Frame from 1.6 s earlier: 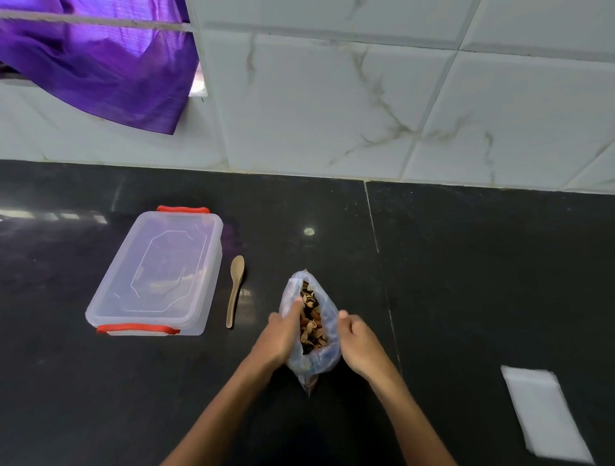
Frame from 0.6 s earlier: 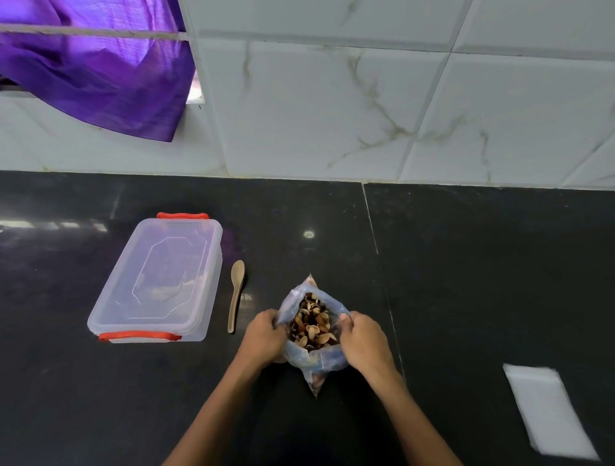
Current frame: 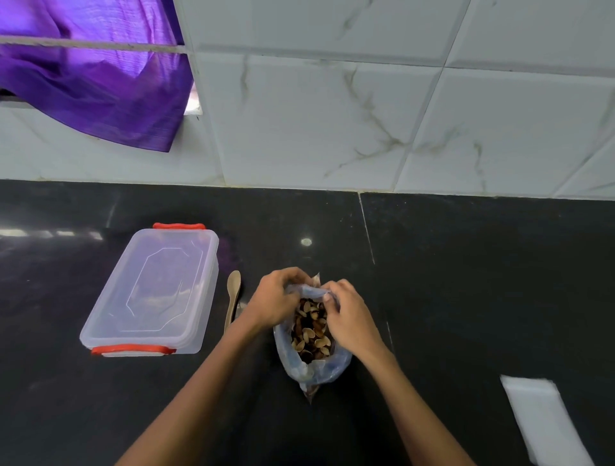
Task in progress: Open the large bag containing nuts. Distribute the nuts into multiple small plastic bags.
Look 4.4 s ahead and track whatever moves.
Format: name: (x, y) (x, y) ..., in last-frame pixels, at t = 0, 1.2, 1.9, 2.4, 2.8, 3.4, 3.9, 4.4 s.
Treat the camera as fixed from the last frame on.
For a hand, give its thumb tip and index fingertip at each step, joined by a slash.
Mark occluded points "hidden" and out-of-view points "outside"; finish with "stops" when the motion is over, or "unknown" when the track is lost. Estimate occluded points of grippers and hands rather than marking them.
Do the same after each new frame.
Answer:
large bluish plastic bag of nuts: (312, 336) (331, 345) (428, 373) (423, 384) (439, 379) stops
wooden spoon: (232, 299) (232, 299) (232, 299) (232, 299) (232, 299) (276, 322) (462, 380) (457, 392)
left hand: (296, 290)/(311, 285) (316, 363)/(325, 354) (434, 409)/(425, 381) (321, 359)/(308, 348) (242, 370)/(219, 346) (259, 358)/(236, 332) (363, 362)/(343, 329) (393, 367)/(373, 329)
right hand: (325, 291)/(317, 291) (367, 352)/(354, 348) (474, 387)/(457, 378) (424, 341)/(416, 335) (242, 317)/(249, 321) (290, 328)/(288, 341) (492, 400)/(484, 402) (504, 407)/(497, 414)

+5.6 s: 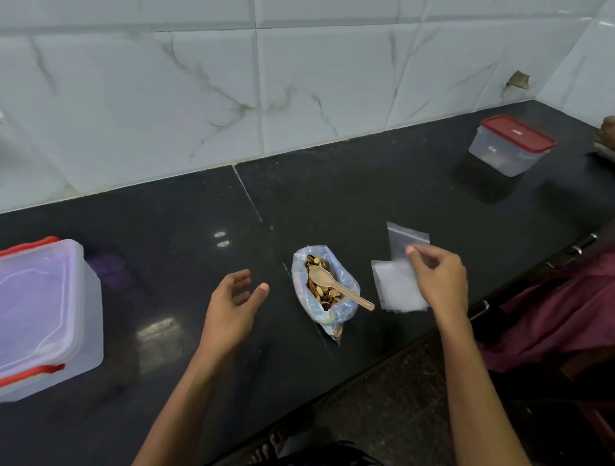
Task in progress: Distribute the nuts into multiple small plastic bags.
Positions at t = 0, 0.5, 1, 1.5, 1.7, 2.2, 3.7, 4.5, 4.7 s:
small clear zip bag: (407, 248) (221, 268) (203, 277) (205, 288) (209, 291) (206, 274) (201, 281) (209, 289) (212, 292)
left hand: (264, 283)/(248, 268) (216, 256)/(232, 269) (200, 276)/(202, 270) (211, 285)/(213, 284) (209, 284)/(215, 286) (209, 271)/(203, 282) (212, 288)/(199, 248) (233, 292)/(209, 256) (235, 295)/(211, 258)
right hand: (412, 246)/(413, 243) (232, 283)/(225, 263) (198, 273)/(198, 275) (203, 278)/(202, 281) (209, 279)/(205, 284) (206, 270)/(211, 279) (213, 275)/(198, 265) (208, 272)/(191, 269) (208, 272)/(185, 271)

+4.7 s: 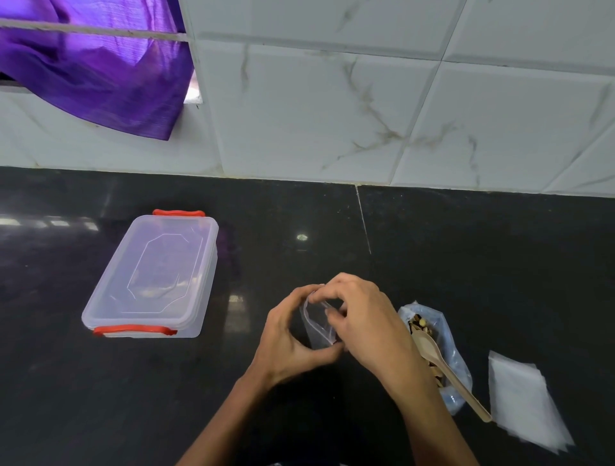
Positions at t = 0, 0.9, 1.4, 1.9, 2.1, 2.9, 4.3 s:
small clear zip bag: (319, 323) (323, 331) (328, 342) (329, 332) (331, 336) (330, 347) (336, 351)
left hand: (339, 336)/(328, 288) (345, 342)/(333, 289) (355, 354)/(344, 301) (353, 337)/(342, 298) (358, 349)/(343, 295) (362, 361)/(344, 313) (363, 359)/(346, 319)
right hand: (322, 302)/(301, 291) (330, 307)/(312, 317) (321, 341)/(325, 335) (325, 320)/(318, 325) (330, 328)/(323, 312) (337, 364)/(330, 336) (330, 339)/(333, 330)

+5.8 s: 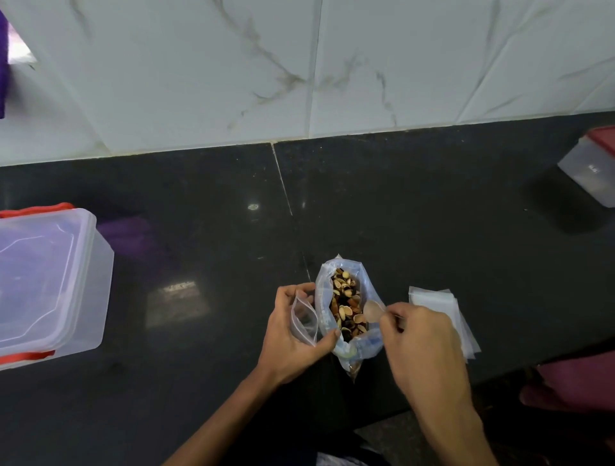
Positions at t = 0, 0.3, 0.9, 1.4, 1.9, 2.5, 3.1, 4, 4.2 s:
wooden spoon: (382, 317) (379, 311) (370, 316) (382, 326) (392, 323) (371, 318) (381, 304) (369, 312) (370, 313)
small clear zip bag: (304, 320) (310, 321) (311, 322) (296, 320) (315, 316) (321, 307) (304, 306) (310, 317) (310, 317)
left hand: (340, 328)/(312, 289) (341, 326)/(322, 291) (337, 329)/(318, 293) (333, 329)/(304, 296) (344, 321)/(325, 300) (351, 315)/(335, 290) (334, 303)/(310, 274) (331, 319)/(316, 289) (331, 318)/(317, 289)
right hand: (385, 302)/(379, 317) (382, 301)/(376, 317) (376, 316)/(366, 307) (395, 332)/(384, 322) (410, 331)/(397, 322) (376, 321)/(368, 308) (385, 312)/(377, 295) (373, 307)/(365, 300) (378, 312)/(367, 308)

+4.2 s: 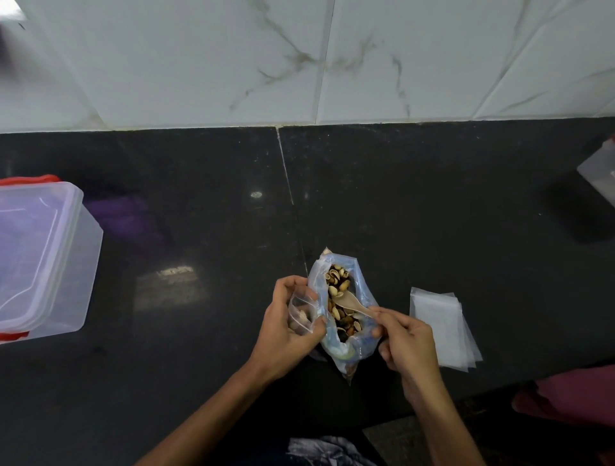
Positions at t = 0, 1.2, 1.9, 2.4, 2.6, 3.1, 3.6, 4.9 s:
wooden spoon: (368, 312) (385, 328) (324, 330) (365, 322) (375, 316) (371, 319) (369, 320) (368, 329)
small clear zip bag: (304, 313) (298, 321) (299, 323) (298, 326) (298, 325) (302, 324) (301, 323) (297, 323)
left hand: (327, 316)/(313, 284) (336, 326)/(307, 285) (332, 331)/(301, 285) (331, 329)/(302, 287) (330, 329)/(302, 290) (331, 331)/(309, 293) (330, 329)/(308, 292) (326, 329)/(306, 296)
right hand: (377, 312)/(365, 307) (395, 333)/(384, 325) (328, 342)/(318, 319) (364, 331)/(365, 311) (366, 331)/(365, 313) (378, 322)/(369, 310) (378, 323)/(367, 317) (373, 331)/(364, 322)

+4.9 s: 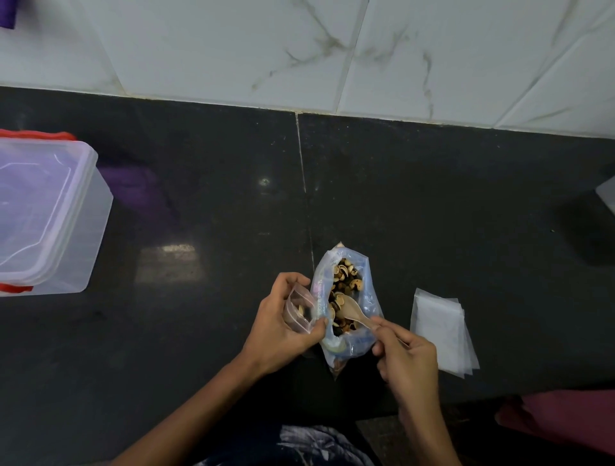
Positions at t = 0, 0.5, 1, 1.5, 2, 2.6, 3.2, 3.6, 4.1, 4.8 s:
wooden spoon: (369, 324) (384, 325) (338, 312) (388, 306) (373, 322) (369, 326) stops
small clear zip bag: (300, 309) (292, 305) (298, 300) (290, 298) (274, 288) (247, 298) (212, 306) (176, 310) (151, 312) (149, 327)
left hand: (328, 318)/(311, 283) (327, 311)/(303, 277) (329, 309)/(310, 275) (325, 301)/(300, 263) (315, 295)/(282, 251) (231, 263)/(219, 239) (196, 268)/(176, 246) (172, 275)/(186, 270) (144, 276)/(153, 278) (151, 292)/(162, 303)
right hand: (374, 327)/(367, 317) (395, 333)/(385, 321) (338, 326)/(328, 298) (385, 307)/(381, 301) (369, 323)/(401, 295) (253, 266)/(246, 263) (211, 268)/(200, 269) (189, 264)/(175, 272) (170, 268)/(161, 275) (179, 280)/(172, 286)

